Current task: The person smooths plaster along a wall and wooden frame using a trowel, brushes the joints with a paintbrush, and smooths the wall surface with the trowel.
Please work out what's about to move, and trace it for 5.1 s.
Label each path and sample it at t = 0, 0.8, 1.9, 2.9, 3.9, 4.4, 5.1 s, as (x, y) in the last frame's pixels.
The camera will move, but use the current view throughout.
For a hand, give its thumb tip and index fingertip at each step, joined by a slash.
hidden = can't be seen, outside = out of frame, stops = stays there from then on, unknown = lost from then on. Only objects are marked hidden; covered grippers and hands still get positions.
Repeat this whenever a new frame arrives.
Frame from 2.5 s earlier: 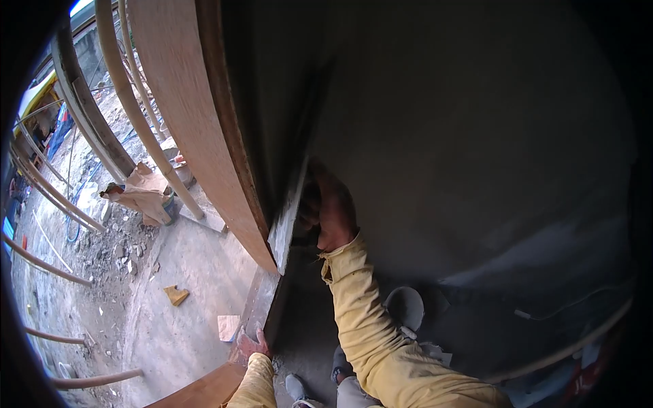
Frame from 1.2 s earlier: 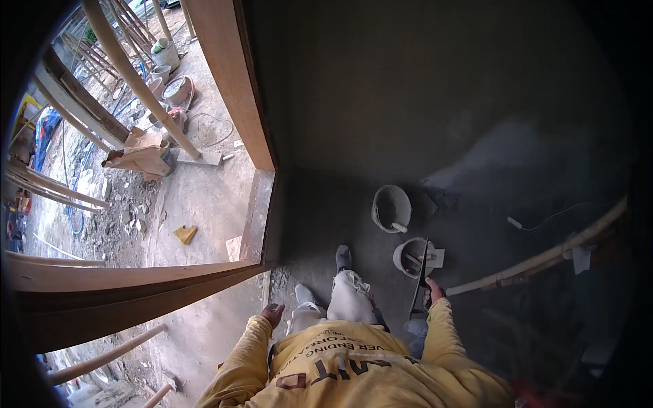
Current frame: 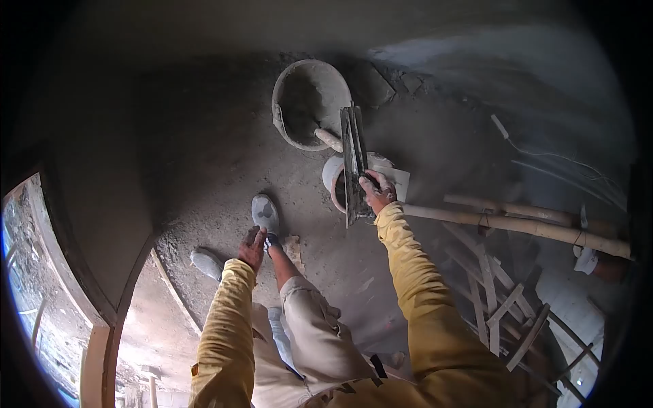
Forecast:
rectangular metal plastering trowel: (353, 165) (274, 155) (372, 159) (298, 280) (197, 308) stops
mortar bucket with wire handle: (311, 104) (258, 150) (213, 208) (227, 342) (198, 331) (199, 310) (199, 310)
left hand: (263, 232)/(257, 225) (214, 170)/(219, 173) (194, 254)/(204, 254) (221, 368)/(226, 354) (198, 371)/(198, 362) (213, 367)/(209, 360) (291, 366)/(289, 365)
right hand: (362, 179)/(366, 174) (296, 151)/(289, 138) (386, 180)/(384, 159) (313, 317)/(301, 300) (214, 335)/(200, 322) (269, 323)/(268, 311) (362, 199)/(366, 203)

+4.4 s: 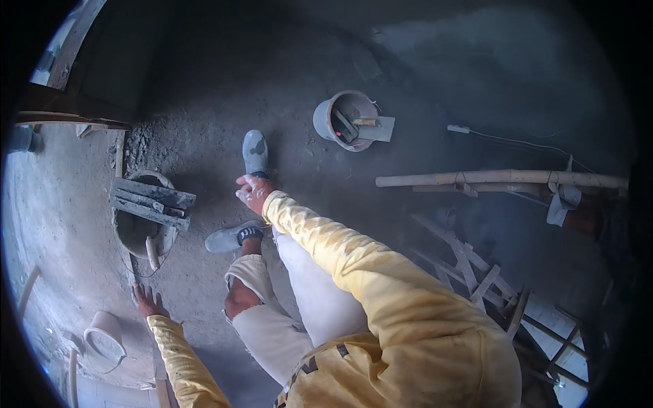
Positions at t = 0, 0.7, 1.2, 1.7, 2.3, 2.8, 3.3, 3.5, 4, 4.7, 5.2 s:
wooden-handled paintbrush: hidden hidden (365, 141) (313, 95) outside (106, 16) hidden hidden hidden (298, 96) (341, 126)
left hand: (138, 287)/(135, 284) (249, 291)/(245, 297) (267, 272)/(256, 280) (287, 217)/(252, 200) (218, 189)/(204, 178) (220, 185)/(206, 175) (221, 175)/(207, 171) (223, 171)/(208, 168) (221, 176)/(205, 175) (180, 206)/(169, 211) (246, 218)/(237, 223)
right hand: (240, 193)/(242, 182) (338, 140)/(341, 146) (375, 152)/(375, 158) (324, 111)/(316, 123) outside (128, 23)/(122, 29) outside unknown

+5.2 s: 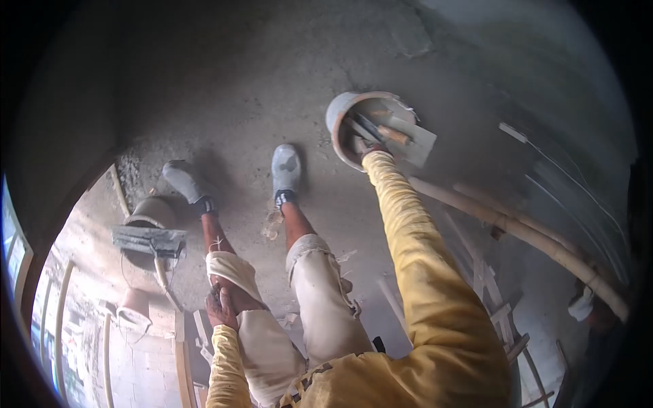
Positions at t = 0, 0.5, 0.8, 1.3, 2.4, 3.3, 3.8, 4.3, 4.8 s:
rectangular metal plastering trowel: (149, 241) (149, 241) (149, 241) (149, 241) (146, 239) (58, 257) (21, 206) hidden hidden
wooden-handled paintbrush: (359, 143) (343, 163) hidden hidden (29, 187) (283, 235) (278, 247) (310, 183) (368, 148)
left hand: (221, 291)/(217, 286) (236, 322)/(218, 306) (205, 332)/(194, 319) (192, 343)/(186, 335) (153, 275)/(156, 274) unknown
right hand: (363, 146)/(373, 149) (357, 191)/(354, 194) (33, 278)/(37, 260) unknown

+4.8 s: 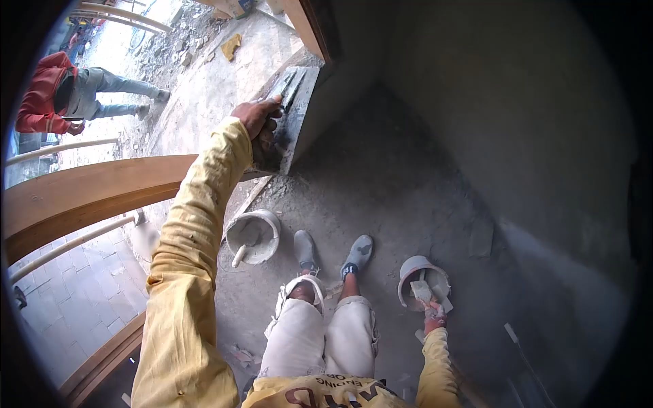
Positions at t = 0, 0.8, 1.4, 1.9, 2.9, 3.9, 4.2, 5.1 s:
rectangular metal plastering trowel: (285, 118) (238, 269) (223, 289) (224, 290) (217, 287) (210, 284) (217, 217) (217, 224)
wooden-handled paintbrush: (422, 293) (303, 79) (272, 75) (228, 128) (196, 110) (224, 156) (281, 187) (330, 209)
left hand: (283, 101)/(279, 118) (241, 289)/(243, 292) (230, 307)/(233, 309) (233, 306)/(236, 310) (225, 306)/(230, 309) (216, 302)/(223, 305) (211, 234)/(222, 240) (202, 242)/(216, 247)
right hand: (426, 308)/(431, 303) (314, 94)/(321, 90) (279, 83)/(286, 81) (235, 114)/(241, 112) (200, 126)/(208, 117) (239, 178)/(245, 165) (295, 213)/(302, 201) (341, 235)/(348, 225)

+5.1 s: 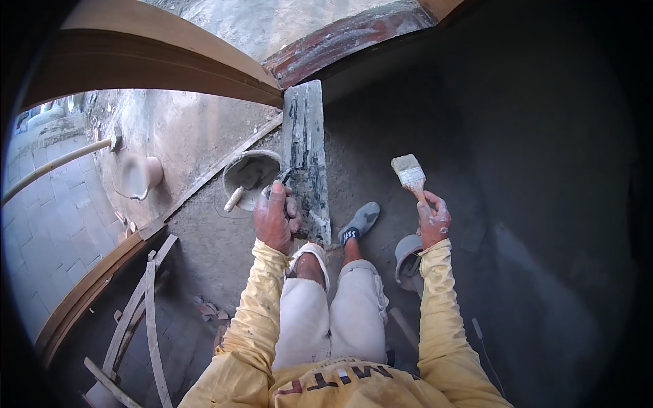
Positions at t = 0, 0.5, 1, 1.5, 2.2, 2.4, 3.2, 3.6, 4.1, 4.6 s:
rectangular metal plastering trowel: (305, 161) (326, 204) (288, 199) (268, 172) (263, 173) stops
wooden-handled paintbrush: (411, 175) (422, 279) (402, 265) (426, 229) (356, 70) (413, 47) (323, 47) (320, 42) (316, 36) (311, 28)
left hand: (281, 180)/(292, 190) (302, 222)/(295, 227) (279, 208)/(277, 213) (268, 187)/(259, 189) (257, 228)/(248, 225) (252, 233)/(246, 232) (250, 230)/(247, 230) (247, 234)/(245, 234) stops
right hand: (419, 202)/(423, 194) (421, 288)/(421, 289) (401, 272)/(406, 273) (424, 250)/(420, 249) (383, 89)/(383, 81) (409, 70)/(408, 64) (330, 31)/(331, 28) (371, 20)/(368, 16) (333, 34)/(339, 30) (326, 41)/(327, 39)

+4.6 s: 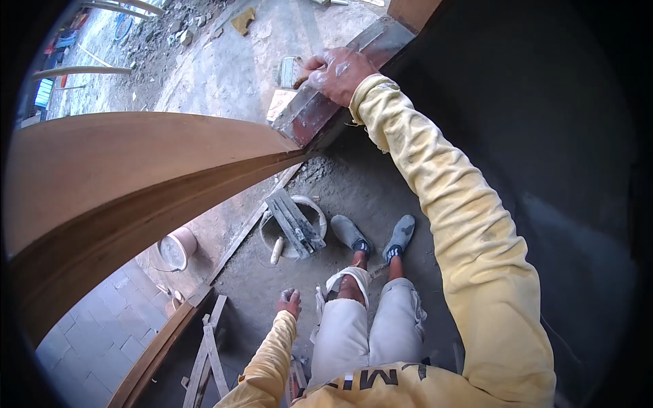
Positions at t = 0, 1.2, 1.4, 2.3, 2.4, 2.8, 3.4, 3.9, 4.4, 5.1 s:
wooden-handled paintbrush: (294, 73) (309, 125) (292, 121) hidden hidden hidden (400, 31) (314, 127) (449, 58) (373, 140)
right hand: (315, 84)/(315, 80) (339, 135)/(338, 126) (316, 118)/(315, 113) (289, 63)/(286, 61) (302, 85)/(301, 83) (378, 16)/(378, 13) (401, 57)/(395, 51) (351, 125)/(346, 118) (450, 79)/(452, 72) (398, 158)/(392, 145)

